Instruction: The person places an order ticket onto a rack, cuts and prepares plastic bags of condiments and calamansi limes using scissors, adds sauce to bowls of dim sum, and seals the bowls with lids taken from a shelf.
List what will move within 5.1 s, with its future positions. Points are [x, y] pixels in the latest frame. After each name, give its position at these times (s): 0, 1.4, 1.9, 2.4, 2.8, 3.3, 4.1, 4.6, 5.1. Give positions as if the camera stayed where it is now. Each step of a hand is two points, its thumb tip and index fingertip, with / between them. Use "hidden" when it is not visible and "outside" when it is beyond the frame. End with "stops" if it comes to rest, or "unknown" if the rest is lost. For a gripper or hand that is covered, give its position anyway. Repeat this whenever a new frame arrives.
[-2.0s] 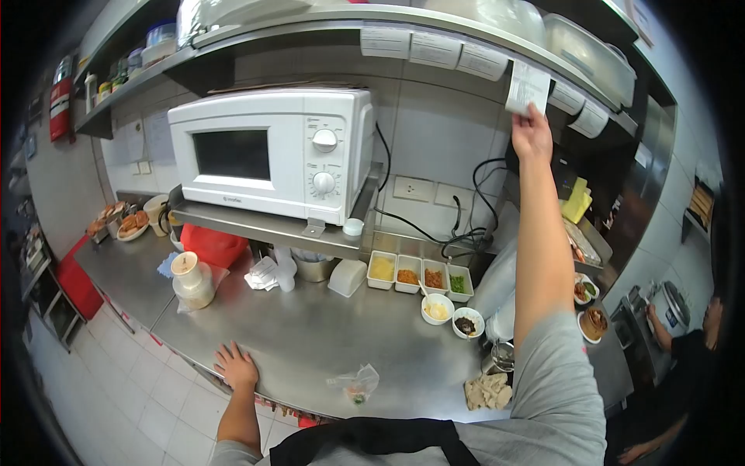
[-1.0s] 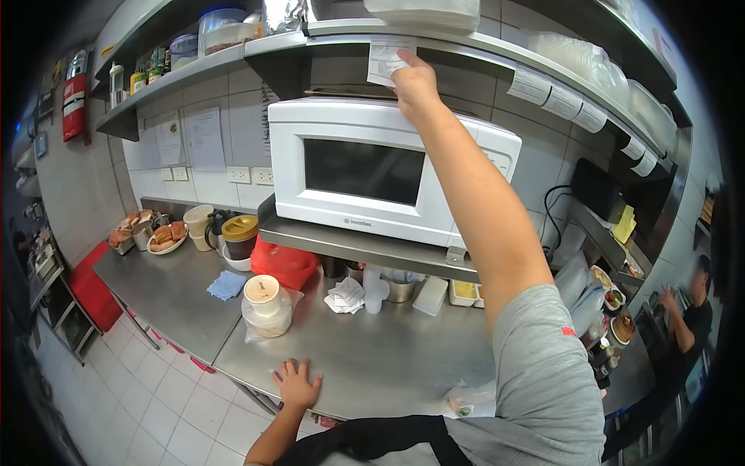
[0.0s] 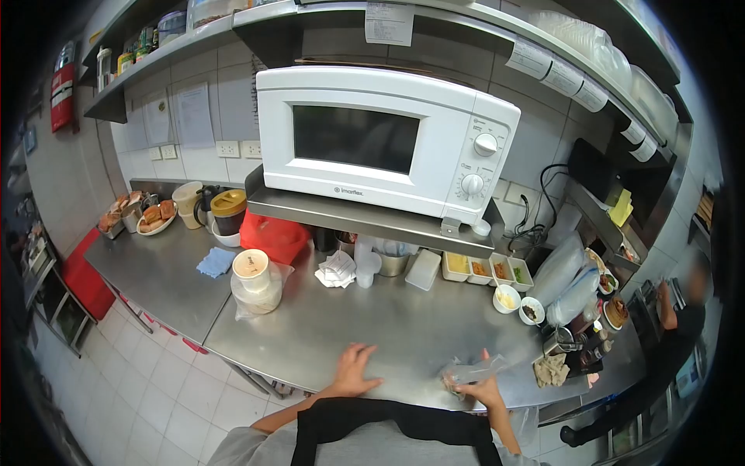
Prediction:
small plastic bag of condiments: [466, 377] [428, 351] [423, 370] [427, 349] [442, 355] [518, 369] [501, 338] [504, 346] [482, 376]
left hand: [381, 381]/[373, 348] [425, 368]/[422, 359] [420, 369]/[416, 364] [428, 370]/[422, 367] [427, 347]/[424, 344] [521, 359]/[526, 358] [493, 339]/[492, 336] [497, 352]/[493, 346] [478, 373]/[477, 375]
right hand: [458, 392]/[483, 354] [447, 317]/[441, 320] [435, 383]/[426, 382] [436, 360]/[431, 356] [469, 344]/[471, 359] [500, 338]/[497, 339] [512, 354]/[512, 344] [508, 359]/[521, 342] [490, 375]/[502, 354]

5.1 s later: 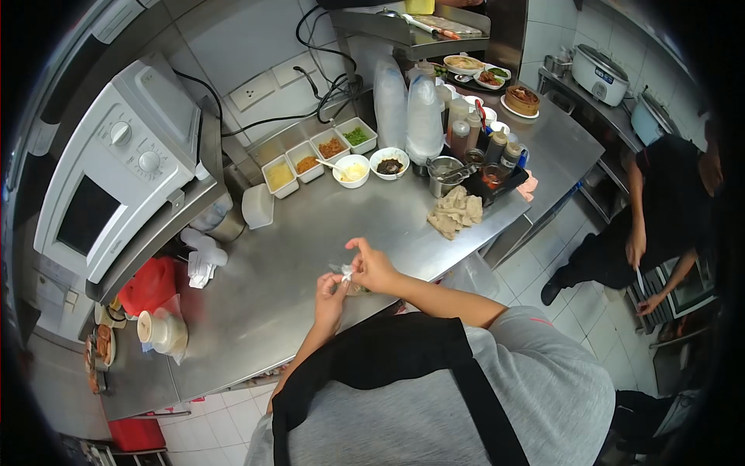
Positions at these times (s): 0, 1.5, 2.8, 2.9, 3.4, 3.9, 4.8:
small plastic bag of condiments: [350, 280] [345, 296] [374, 278] [390, 267] [379, 237] [372, 238] [372, 238]
red-handled scissors: [480, 111] [480, 111] [480, 111] [480, 111] [480, 111] [511, 94] [414, 179]
left hand: [344, 280]/[346, 281] [340, 295]/[330, 283] [372, 269]/[375, 272] [386, 260]/[386, 262] [377, 235]/[379, 225] [374, 181]/[362, 175] [435, 187]/[407, 177]
right hand: [352, 277]/[351, 248] [346, 298]/[352, 296] [366, 231]/[364, 242] [389, 208]/[385, 224] [493, 85]/[492, 84] [514, 75]/[509, 65] [430, 205]/[425, 192]

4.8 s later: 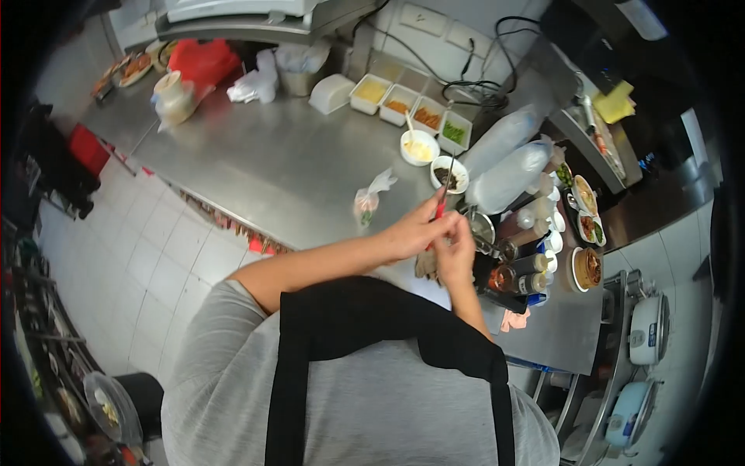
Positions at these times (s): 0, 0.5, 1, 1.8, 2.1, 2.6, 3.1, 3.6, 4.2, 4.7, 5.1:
small plastic bag of condiments: [368, 203] [364, 207] [358, 206] [360, 196] [361, 193] [361, 193] [361, 193] [370, 196] [275, 158] [162, 132] [162, 131]
red-handled scissors: [443, 198] [386, 221] [385, 220] [386, 221] [451, 249] [589, 308] [565, 238] [551, 236] stops
left hand: [449, 221]/[442, 190] [382, 181]/[387, 174] [376, 174]/[378, 168] [372, 180]/[372, 177] [386, 268]/[400, 270] [407, 319]/[407, 312] [400, 329]/[397, 325] [387, 222]/[383, 195] [273, 178]/[279, 162] [162, 143]/[155, 142] [162, 121]/[133, 128]
right hand: [432, 231]/[440, 217] [387, 235]/[407, 228] [387, 230]/[400, 226] [388, 229]/[402, 219] [457, 263]/[461, 257] [593, 315]/[597, 311] [571, 244]/[572, 245] [578, 207]/[583, 202] [580, 246]/[586, 238] [333, 241]/[342, 229] [336, 237]/[351, 223]

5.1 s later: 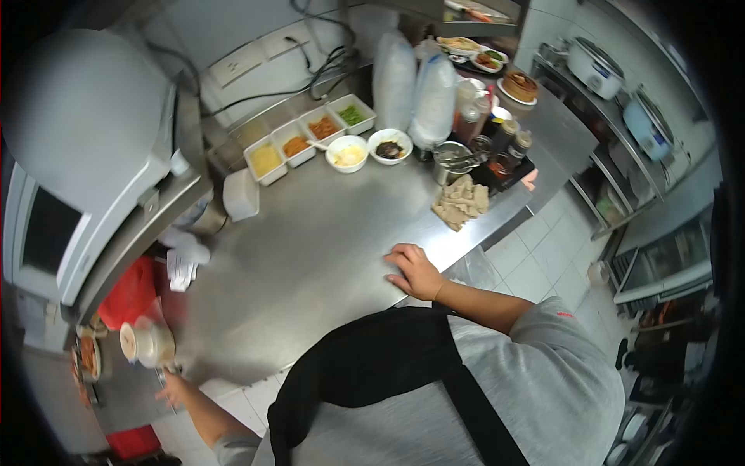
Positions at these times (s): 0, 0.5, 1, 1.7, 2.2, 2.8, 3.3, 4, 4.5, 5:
small lidded cup of dark sauce: hidden hidden hidden hidden hidden hidden hidden [574, 107] [601, 181] [577, 259]
left hand: [159, 366]/[150, 396] [421, 269]/[418, 246] [593, 219]/[599, 210] [568, 116]/[564, 104] [565, 114]/[558, 103] [562, 115]/[554, 109] [562, 115]/[555, 109] [579, 114]/[570, 97] [610, 180]/[605, 167] [586, 248]/[584, 243]
right hand: [391, 279]/[388, 258] [502, 251]/[495, 243] [613, 226]/[612, 222] [622, 135]/[621, 131] [548, 98]/[549, 91] [547, 93]/[548, 89] [543, 87]/[545, 87] [580, 110]/[580, 107] [611, 176]/[612, 174] [540, 88]/[537, 84]

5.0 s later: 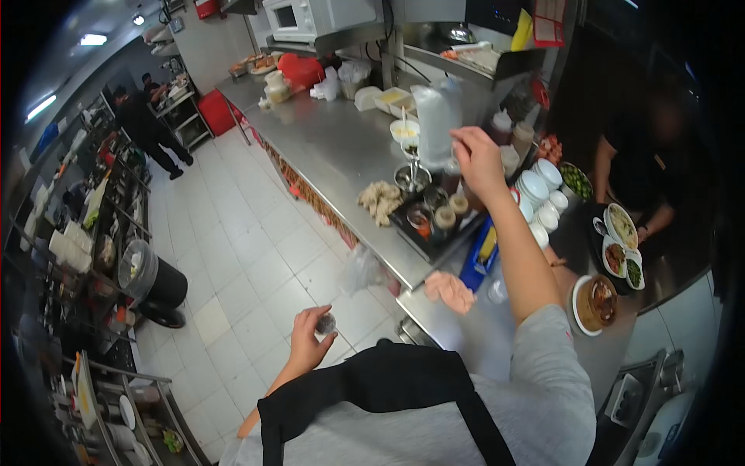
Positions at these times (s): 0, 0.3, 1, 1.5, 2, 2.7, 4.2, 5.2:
small lidded cup of dark sauce: [325, 324] [307, 263] [337, 189] [353, 153] stops
clear plastic bag: hidden hidden hidden [421, 116] [404, 141] [263, 191] [272, 246] [281, 240]
left hand: [334, 336]/[330, 309] [312, 270]/[307, 243] [366, 157]/[366, 123] [429, 149]/[423, 119] [387, 121]/[392, 112] [247, 176]/[237, 176] [259, 236]/[254, 232] [270, 229]/[266, 227]
right hand: [458, 144]/[454, 134] [420, 90]/[426, 89] [455, 80]/[454, 79] [474, 118]/[474, 105] [475, 166]/[465, 154] [580, 176]/[582, 175] [582, 190]/[588, 184] [596, 200]/[596, 202]

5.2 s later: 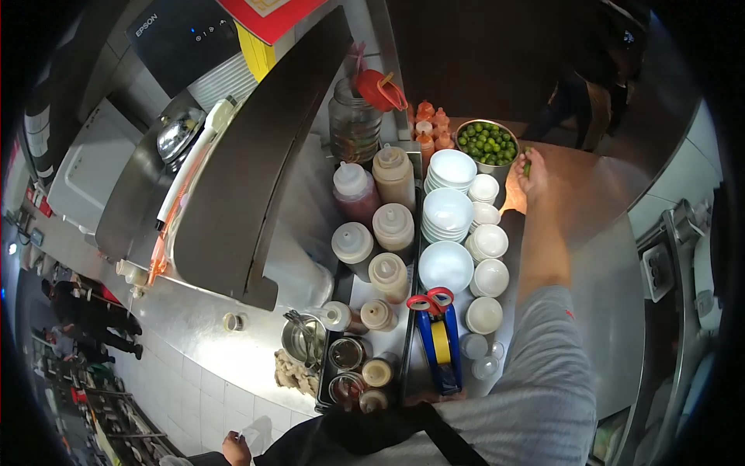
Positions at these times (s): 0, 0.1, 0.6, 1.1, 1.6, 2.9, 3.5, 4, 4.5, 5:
small lidded cup of dark sauce: [233, 322] [233, 322] [233, 322] [233, 322] [233, 322] [233, 322] [233, 322] [211, 323] [219, 354] [222, 344]
clear plastic bag: [256, 436] [259, 431] [258, 436] [261, 437] [197, 372] [203, 351] [217, 355] [209, 353] [213, 364] [210, 354]
handful of green calamansi limes: [526, 165] [529, 173] [500, 147] [520, 155] [393, 393] [178, 363] [178, 363] [178, 363] [178, 363] [225, 349]
left hand: [240, 436]/[235, 436] [240, 434]/[236, 433] [241, 438]/[235, 437] [247, 440]/[241, 437] [201, 393]/[189, 382] [204, 355]/[197, 340] [201, 359]/[201, 351] [205, 367]/[200, 348] [214, 367]/[208, 346] [202, 353]/[195, 339]
right hand: [527, 150]/[527, 150] [532, 157]/[530, 158] [494, 147]/[500, 148] [527, 141]/[517, 141] [378, 392]/[362, 380] [203, 356]/[200, 336] [232, 349]/[221, 348] [205, 339]/[199, 337] [219, 362]/[209, 359] [269, 329]/[262, 324]

